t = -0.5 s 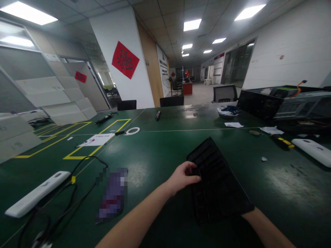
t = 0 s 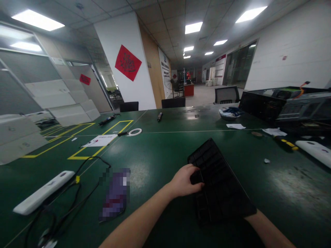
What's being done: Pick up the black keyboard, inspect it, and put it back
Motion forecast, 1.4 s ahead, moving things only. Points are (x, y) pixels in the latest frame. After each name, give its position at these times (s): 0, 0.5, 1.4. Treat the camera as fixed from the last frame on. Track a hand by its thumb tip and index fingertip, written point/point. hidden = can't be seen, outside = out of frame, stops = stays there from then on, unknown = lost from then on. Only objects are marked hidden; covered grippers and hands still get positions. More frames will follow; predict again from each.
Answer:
black keyboard-like grid tray: (219, 183) (153, 138) (134, 145)
black computer mouse: hidden (206, 182) (237, 166)
left hand: (203, 186)/(202, 172) (150, 142)/(145, 146) (115, 162)/(117, 161)

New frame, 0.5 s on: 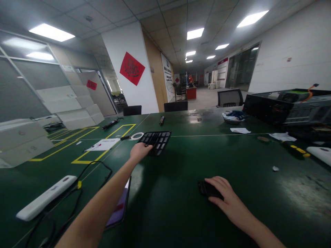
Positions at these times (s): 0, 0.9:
black keyboard-like grid tray: (155, 143) (136, 150)
black computer mouse: (210, 190) (243, 173)
left hand: (152, 146)/(147, 151) (118, 166)/(120, 165)
right hand: (213, 197)/(207, 181) (241, 177)/(242, 167)

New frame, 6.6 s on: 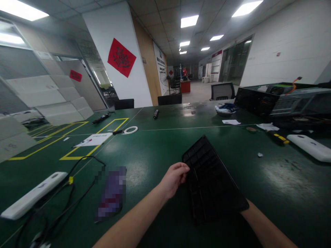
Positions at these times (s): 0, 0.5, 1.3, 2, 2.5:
black keyboard-like grid tray: (213, 180) (201, 166) (137, 143) stops
black computer mouse: hidden hidden (201, 176) (245, 166) (245, 166)
left hand: (190, 169)/(189, 169) (189, 169)/(183, 162) (139, 141)/(137, 141) (148, 168)/(154, 161) (147, 155)/(149, 155)

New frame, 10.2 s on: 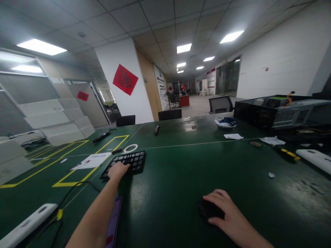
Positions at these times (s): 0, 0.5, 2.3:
black keyboard-like grid tray: (125, 164) (126, 164) (140, 156)
black computer mouse: (210, 210) (219, 205) (270, 203)
left hand: (130, 163)/(124, 167) (116, 177)/(115, 176) (141, 162)/(137, 167)
right hand: (212, 220)/(204, 198) (220, 214)/(212, 192) (267, 210)/(262, 192)

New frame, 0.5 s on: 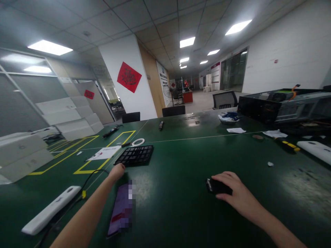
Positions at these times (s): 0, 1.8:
black keyboard-like grid tray: (135, 155) (147, 148)
black computer mouse: (219, 187) (265, 186)
left hand: (126, 166)/(126, 165) (148, 153)/(145, 157)
right hand: (219, 193)/(213, 176) (262, 191)/(260, 178)

